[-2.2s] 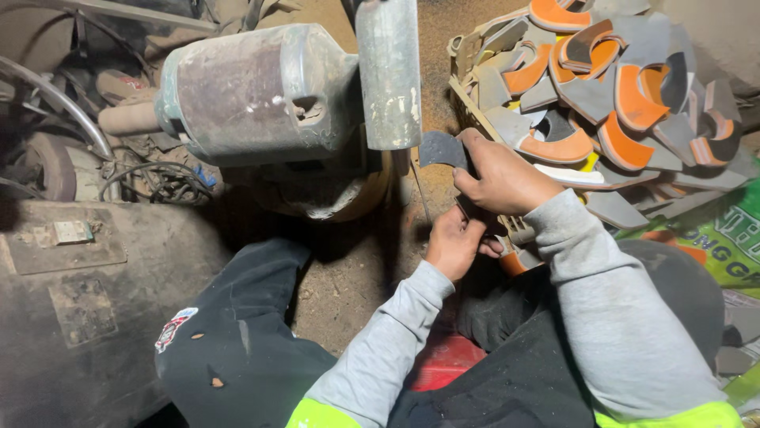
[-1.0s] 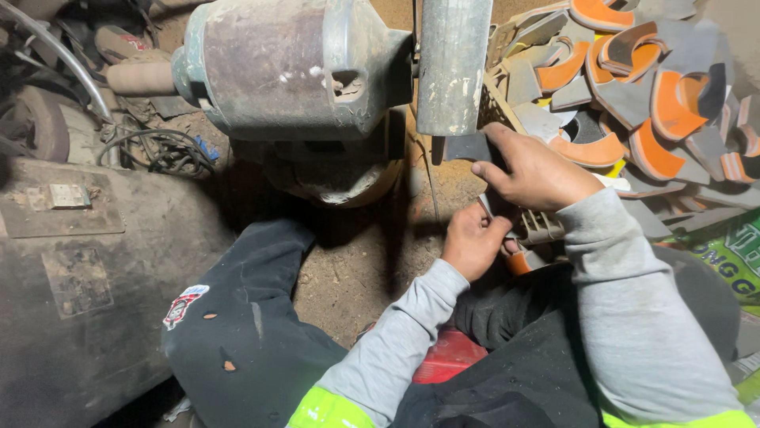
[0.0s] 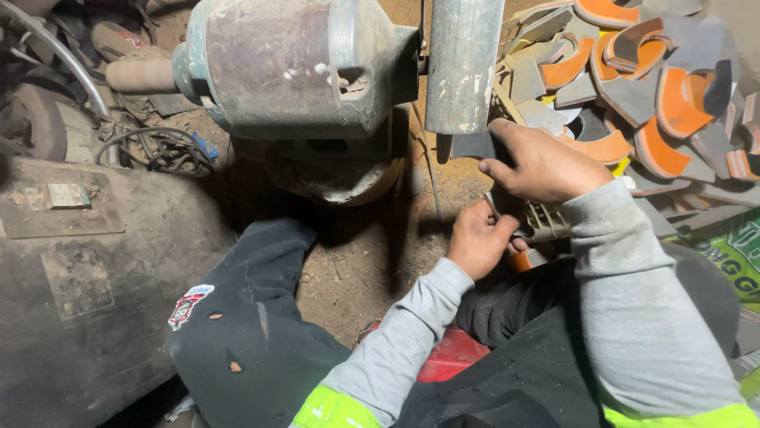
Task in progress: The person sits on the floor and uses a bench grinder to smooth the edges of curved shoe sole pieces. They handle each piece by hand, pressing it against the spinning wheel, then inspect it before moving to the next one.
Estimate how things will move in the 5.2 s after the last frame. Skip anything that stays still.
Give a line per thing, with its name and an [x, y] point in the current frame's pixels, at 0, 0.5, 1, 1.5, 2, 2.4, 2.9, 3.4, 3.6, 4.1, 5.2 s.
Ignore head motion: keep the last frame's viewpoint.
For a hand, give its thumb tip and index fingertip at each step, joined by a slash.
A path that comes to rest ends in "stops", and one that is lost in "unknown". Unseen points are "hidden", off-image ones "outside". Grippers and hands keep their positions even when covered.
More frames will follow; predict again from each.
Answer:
curved gray, black and orange sole piece: [483, 152] [493, 155] [494, 158] [489, 157] [484, 164] [475, 162] [472, 158] [475, 169] [473, 173] [461, 170] [458, 175]
left hand: [514, 218]/[519, 213] [512, 201]/[521, 199] [500, 215]/[494, 211] [535, 215]/[515, 198] [547, 208]/[524, 183] [550, 191]/[531, 165] [545, 195]/[539, 175] [510, 213]/[514, 196] [496, 206]/[500, 187] [473, 189]/[477, 192] [469, 198]/[471, 199]
right hand: [485, 165]/[491, 130] [480, 148]/[486, 112] [495, 176]/[500, 120] [496, 164]/[504, 141] [491, 176]/[495, 143] [484, 173]/[481, 130] [473, 161]/[474, 125] [468, 146]/[468, 116] [460, 145]/[461, 105] [456, 132]/[454, 111] [451, 138]/[466, 102]

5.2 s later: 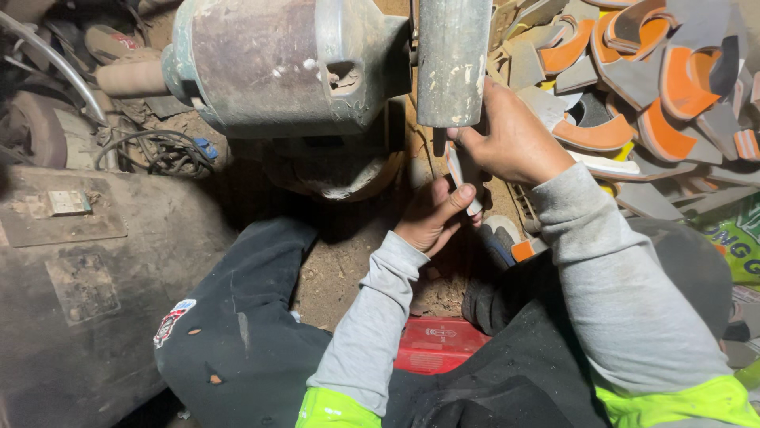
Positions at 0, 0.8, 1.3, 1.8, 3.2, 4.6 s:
curved gray, black and orange sole piece: [457, 168] [499, 157] [499, 156] [475, 150] [464, 164] [469, 140]
left hand: [469, 191]/[471, 192] [536, 207]/[505, 192] [548, 203]/[518, 187] [543, 198]/[532, 176] [486, 194]/[489, 189] [543, 165]/[553, 150]
right hand: [449, 130]/[464, 92] [531, 174]/[502, 138] [517, 171]/[496, 136] [483, 159]/[470, 114] [466, 136]/[456, 103] [476, 138]/[483, 115]

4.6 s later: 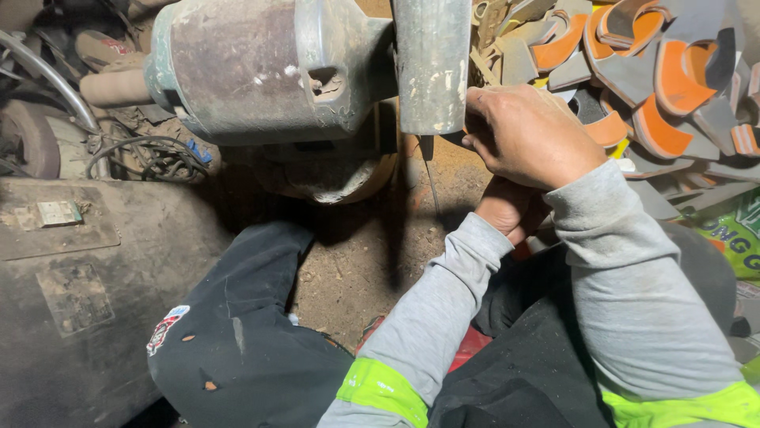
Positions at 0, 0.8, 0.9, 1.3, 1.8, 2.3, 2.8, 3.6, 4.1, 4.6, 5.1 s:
curved gray, black and orange sole piece: [461, 139] [460, 154] [465, 162] [457, 163] [454, 158] [459, 165] [470, 176] [453, 146] [462, 154] [452, 154] [460, 152]
left hand: [537, 163]/[548, 147] [504, 199]/[512, 171] [493, 198]/[500, 171] [467, 187]/[471, 177] [459, 173]/[466, 148] [476, 191]/[481, 175] [504, 223]/[503, 219] [550, 165]/[549, 159] [512, 214]/[517, 206] [461, 176]/[457, 179] [470, 182]/[468, 180]
right hand: [466, 139]/[473, 115] [451, 126]/[458, 106] [450, 122]/[456, 104] [448, 104]/[465, 101] [439, 91]/[457, 78] [454, 114]/[463, 103] [473, 174]/[472, 175] [465, 145]/[477, 125] [454, 131]/[450, 95] [444, 98]/[443, 98] [442, 97]/[445, 90]

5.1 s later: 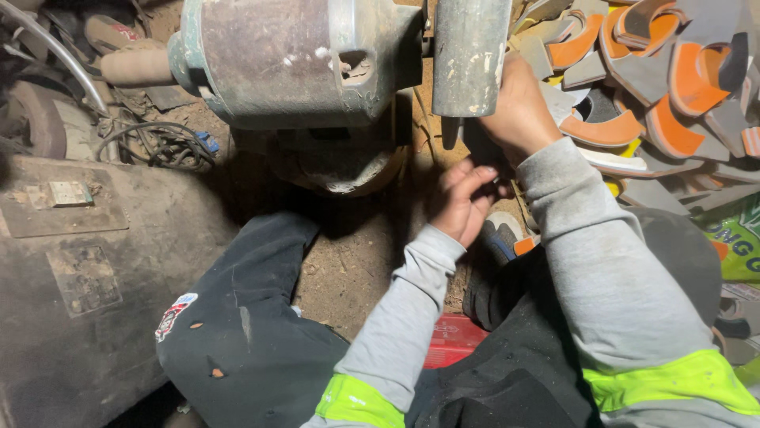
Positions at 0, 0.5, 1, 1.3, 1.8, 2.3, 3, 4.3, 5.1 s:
curved gray, black and orange sole piece: [480, 143] [501, 158] [499, 155] [482, 142] [474, 132] [483, 141] [481, 161] [472, 147] [487, 173]
left hand: [488, 173]/[486, 170] [524, 212]/[519, 212] [543, 199]/[550, 190] [555, 197]/[561, 174] [566, 178]/[581, 168] [555, 192]/[564, 171] [491, 194]/[496, 180] [475, 174]/[485, 158] [473, 236]/[469, 222]
right hand: [465, 87]/[467, 80] [506, 157]/[493, 147] [482, 131]/[498, 128] [483, 136]/[485, 104] [485, 139]/[506, 121] [476, 125]/[490, 102] [476, 108]/[476, 98] [464, 82]/[483, 82] [511, 173]/[503, 175]

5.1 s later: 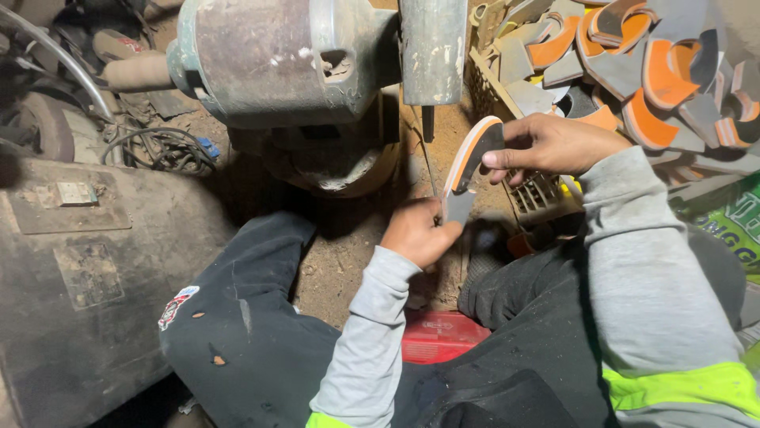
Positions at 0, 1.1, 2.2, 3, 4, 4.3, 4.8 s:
curved gray, black and orange sole piece: [468, 164] [476, 156] [471, 202] [463, 136] [473, 150] [475, 147] [446, 142]
left hand: [456, 224]/[454, 213] [495, 208]/[466, 167] [489, 224]/[498, 208] [533, 167]/[527, 148] [493, 168]/[483, 159] [488, 188]/[471, 175] [433, 189]/[430, 178]
right hand: [488, 162]/[484, 166] [485, 170]/[481, 136] [495, 215]/[467, 190] [466, 149]/[466, 112] [462, 108]/[467, 94] [472, 129]/[470, 121] [461, 133]/[465, 100]

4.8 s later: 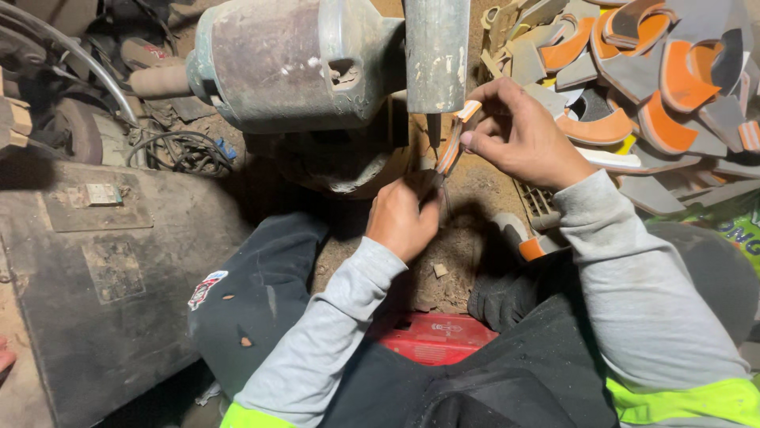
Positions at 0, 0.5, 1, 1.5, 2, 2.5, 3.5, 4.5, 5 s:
curved gray, black and orange sole piece: [451, 147] [451, 136] [449, 138] [437, 153] [434, 170] [435, 158] [446, 145] [440, 150] [427, 171]
left hand: [438, 195]/[435, 183] [445, 173]/[444, 169] [443, 172]/[438, 166] [419, 183]/[415, 177] [405, 203]/[401, 205] [408, 190]/[406, 189] [433, 181]/[431, 168] [428, 178]/[427, 165] [397, 201]/[389, 206]
right hand: [466, 139]/[470, 106] [459, 121]/[479, 78] [459, 118]/[477, 76] [448, 132]/[469, 100] [444, 164]/[466, 141] [447, 144]/[468, 115] [460, 131]/[481, 87] [451, 123]/[472, 80] [443, 162]/[466, 135]

